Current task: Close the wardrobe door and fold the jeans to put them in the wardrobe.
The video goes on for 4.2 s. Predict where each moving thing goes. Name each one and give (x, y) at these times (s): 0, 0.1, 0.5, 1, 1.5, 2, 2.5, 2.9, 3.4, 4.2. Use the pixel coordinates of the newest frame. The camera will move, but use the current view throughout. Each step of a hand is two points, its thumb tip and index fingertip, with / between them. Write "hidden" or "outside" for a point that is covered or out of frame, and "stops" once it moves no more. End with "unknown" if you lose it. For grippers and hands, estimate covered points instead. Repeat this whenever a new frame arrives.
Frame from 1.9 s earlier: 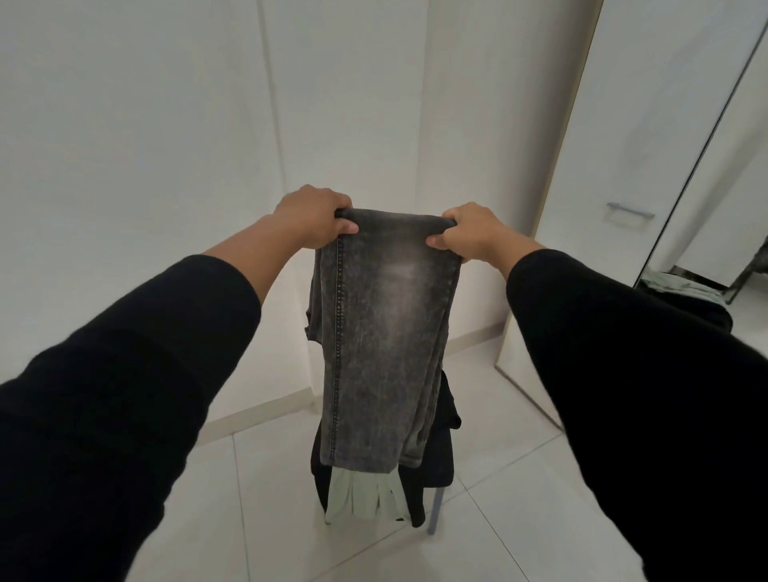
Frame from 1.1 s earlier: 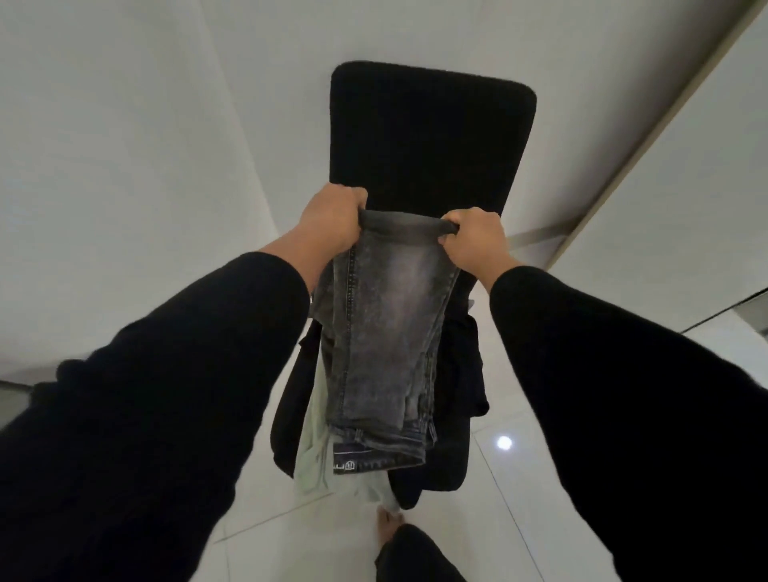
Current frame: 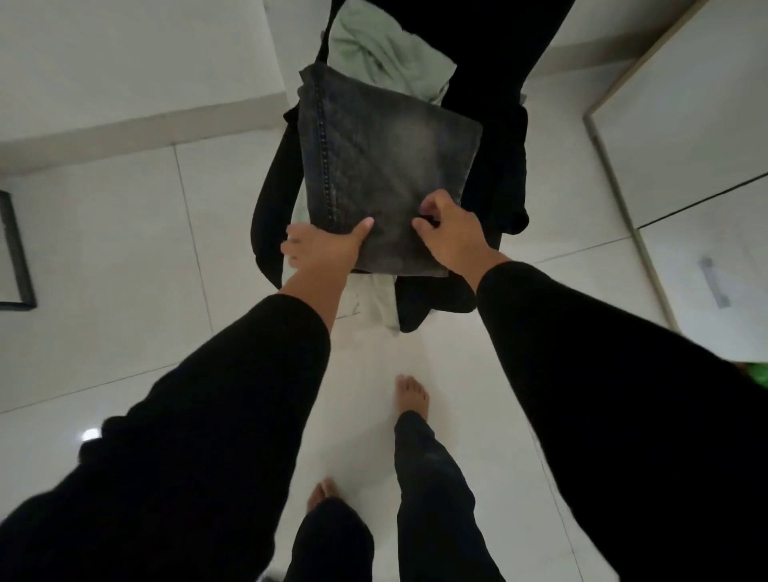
dark gray jeans: (384, 174) (384, 172) (395, 163) (447, 66) hidden hidden hidden outside outside outside
left hand: (371, 219)/(307, 231) (370, 218)/(309, 231) (386, 181)/(352, 207) (406, 70)/(407, 88) unknown
right hand: (408, 220)/(419, 211) (405, 223)/(420, 198) (417, 208)/(429, 183) (539, 37)/(493, 127) unknown

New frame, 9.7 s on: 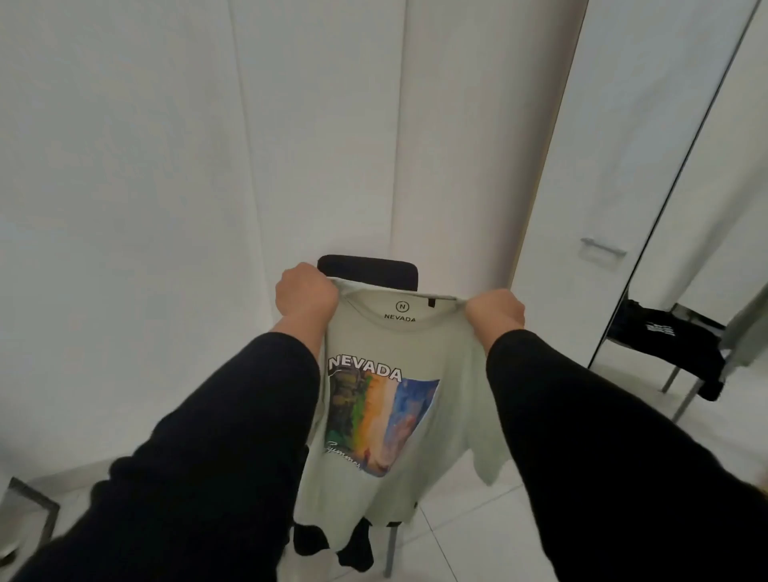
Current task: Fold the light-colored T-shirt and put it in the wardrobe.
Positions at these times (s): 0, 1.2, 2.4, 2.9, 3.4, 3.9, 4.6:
light green Nevada T-shirt: (386, 408) (344, 369) (322, 341) (346, 277) (340, 270) (345, 293) (334, 368)
left hand: (315, 286)/(312, 287) (293, 216)/(308, 224) (279, 218)/(284, 228) (301, 195)/(307, 203) (301, 183)/(319, 191) (312, 196)/(325, 205) (319, 332)/(328, 347)
right hand: (483, 311)/(485, 312) (428, 255)/(415, 256) (392, 244)/(394, 251) (412, 210)/(407, 213) (381, 195)/(366, 200) (382, 206)/(369, 214) (362, 328)/(349, 340)

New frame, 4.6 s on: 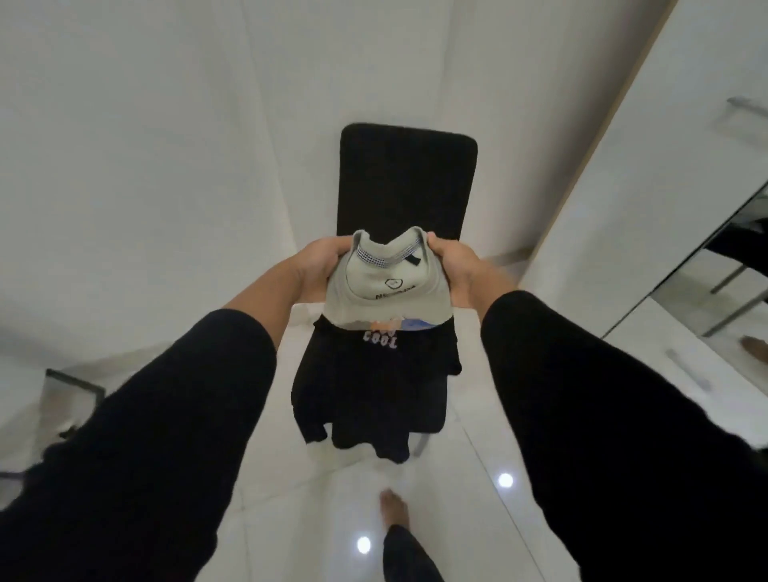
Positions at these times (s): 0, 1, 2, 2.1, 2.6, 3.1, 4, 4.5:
light green Nevada T-shirt: (386, 294) (392, 416) (386, 382) (384, 383) (385, 388) (431, 335) outside outside
left hand: (365, 245)/(380, 268) (354, 364)/(367, 370) (357, 368)/(333, 377) (358, 382)/(335, 396) (374, 435)/(364, 441) (366, 327)/(365, 332) outside outside
right hand: (425, 238)/(404, 252) (428, 367)/(425, 377) (401, 346)/(417, 353) (397, 352)/(409, 357) (402, 350)/(404, 349) (495, 290)/(482, 295) outside outside

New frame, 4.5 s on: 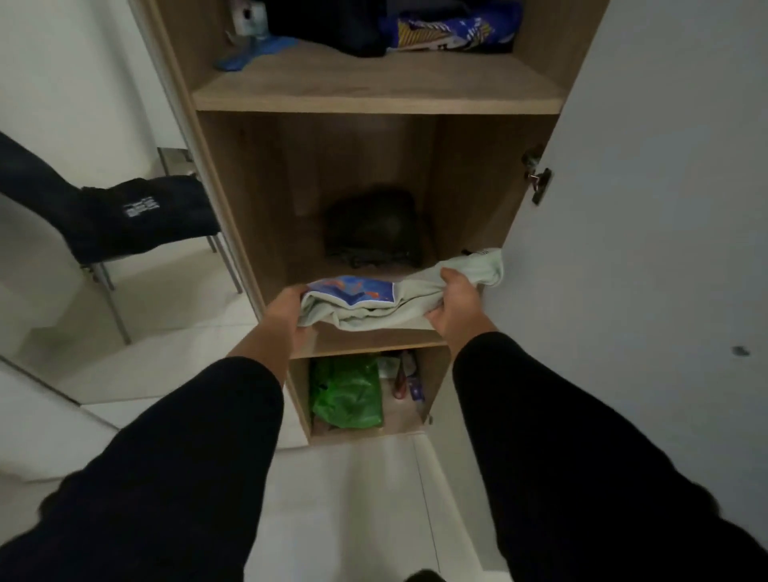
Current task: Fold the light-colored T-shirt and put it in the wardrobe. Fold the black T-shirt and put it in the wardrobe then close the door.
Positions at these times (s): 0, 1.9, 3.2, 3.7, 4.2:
light green Nevada T-shirt: (394, 298) (361, 304) hidden hidden hidden
left hand: (308, 286)/(324, 292) (291, 333)/(266, 316) unknown
right hand: (434, 267)/(439, 276) (401, 300)/(396, 315) unknown

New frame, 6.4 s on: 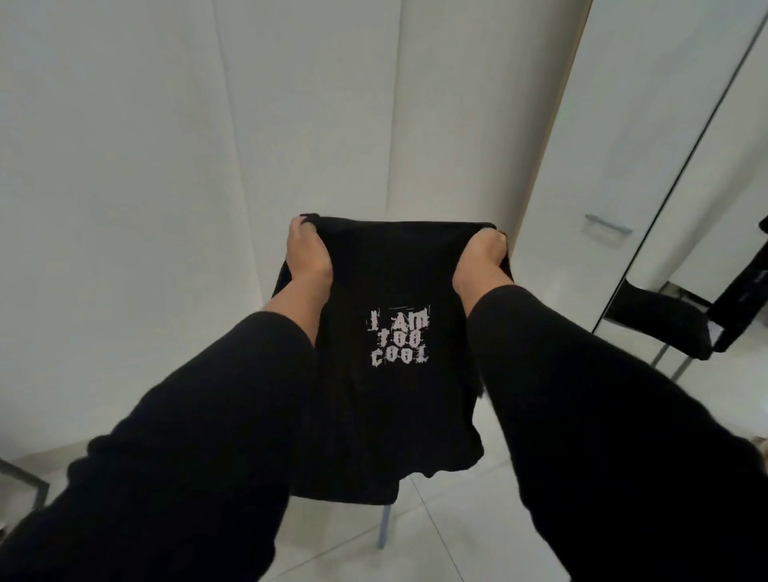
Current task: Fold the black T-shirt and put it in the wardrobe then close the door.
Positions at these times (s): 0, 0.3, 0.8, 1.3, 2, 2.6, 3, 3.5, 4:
black T-shirt with lettering: (394, 354) (367, 341) (320, 364) (329, 317) (294, 323) (321, 313) (344, 244) (323, 374) (328, 474)
left hand: (307, 230)/(323, 221) (289, 204)/(316, 204) (266, 219)/(293, 223) (277, 211)/(299, 215) (232, 192)/(259, 198) (284, 195)/(309, 209) (312, 164)/(326, 175) (305, 331)/(311, 345) (298, 425)/(306, 435)
right hand: (481, 237)/(477, 235) (461, 202)/(433, 216) (381, 229)/(377, 240) (420, 226)/(424, 237) (373, 189)/(343, 206) (370, 199)/(351, 215) (374, 165)/(353, 180) (344, 335)/(332, 359) (352, 423)/(353, 452)

